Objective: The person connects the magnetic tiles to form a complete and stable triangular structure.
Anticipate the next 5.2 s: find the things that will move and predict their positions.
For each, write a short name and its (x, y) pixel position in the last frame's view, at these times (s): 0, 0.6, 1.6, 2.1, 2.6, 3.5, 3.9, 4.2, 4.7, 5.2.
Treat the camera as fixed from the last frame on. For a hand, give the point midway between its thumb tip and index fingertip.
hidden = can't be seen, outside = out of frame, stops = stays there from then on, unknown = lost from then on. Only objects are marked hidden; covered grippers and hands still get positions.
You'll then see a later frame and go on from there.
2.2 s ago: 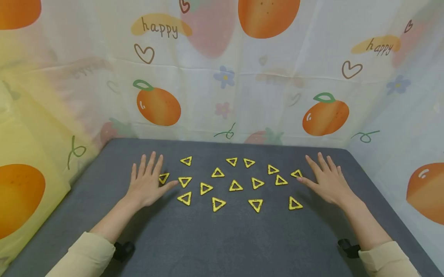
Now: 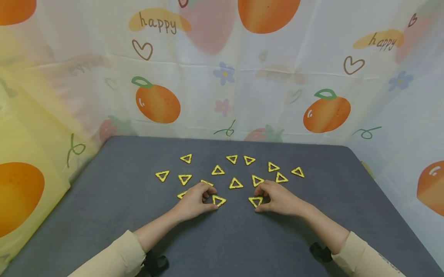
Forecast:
yellow and red triangular magnetic tile: (218, 201) (218, 202) (219, 203) (231, 214) (238, 222) stops
yellow and red triangular magnetic tile: (256, 202) (256, 202) (256, 202) (256, 202) (256, 202) (256, 202) (256, 201) (257, 201) (257, 201) (248, 211)
left hand: (214, 199) (214, 201) (216, 200) (226, 206) (234, 214) (231, 220) stops

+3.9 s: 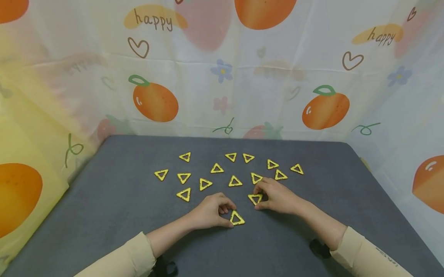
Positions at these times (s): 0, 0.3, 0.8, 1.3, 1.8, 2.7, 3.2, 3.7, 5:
yellow and red triangular magnetic tile: (255, 199) (256, 199) (256, 199) (247, 209) (244, 212) (242, 212) stops
left hand: (232, 217) (231, 217) (231, 218) (231, 218) (231, 217) (231, 216) (230, 215) (230, 216) (218, 193)
right hand: (249, 201) (250, 201) (253, 195) (245, 204) (242, 207) (237, 212) (234, 213) stops

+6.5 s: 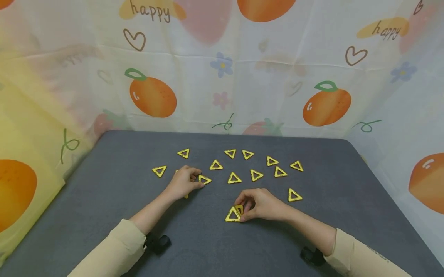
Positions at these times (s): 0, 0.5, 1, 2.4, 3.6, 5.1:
yellow and red triangular magnetic tile: (204, 180) (204, 180) (205, 177) (227, 206) (230, 209) (231, 210)
left hand: (199, 178) (198, 179) (202, 176) (223, 207) (228, 210) (229, 211)

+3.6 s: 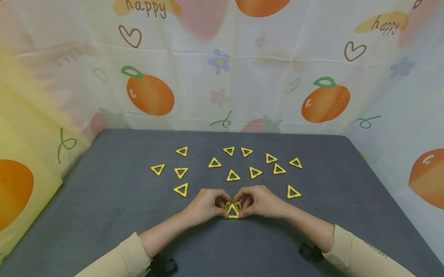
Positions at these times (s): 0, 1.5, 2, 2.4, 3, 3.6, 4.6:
left hand: (226, 208) (228, 209) (228, 209) (228, 210) (226, 211) (226, 212) (208, 194)

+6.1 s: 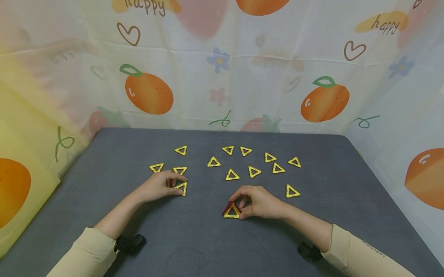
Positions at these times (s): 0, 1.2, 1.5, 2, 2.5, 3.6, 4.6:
yellow and red triangular magnetic tile: (182, 189) (185, 189) (192, 194) (206, 201) (220, 211) (232, 212) (232, 211)
left hand: (182, 187) (187, 188) (193, 194) (205, 198) (218, 206) (230, 209) (226, 213)

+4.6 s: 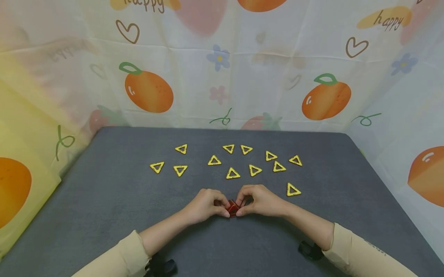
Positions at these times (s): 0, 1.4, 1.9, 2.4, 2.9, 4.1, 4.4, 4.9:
yellow and red triangular magnetic tile: (232, 212) (226, 201) (198, 183) (160, 173) (137, 174) (134, 179) stops
yellow and red triangular magnetic tile: (236, 206) (229, 195) (202, 178) (164, 168) (140, 169) (138, 175) stops
yellow and red triangular magnetic tile: (229, 205) (222, 195) (195, 178) (157, 169) (133, 169) (131, 175) stops
yellow and red triangular magnetic tile: (232, 209) (226, 198) (198, 182) (160, 173) (136, 173) (133, 178) stops
left hand: (227, 212) (219, 200) (190, 182) (153, 171) (130, 171) (126, 176) (128, 175) (128, 169)
right hand: (232, 211) (224, 200) (199, 182) (163, 173) (140, 172) (136, 177) (136, 177) (142, 171)

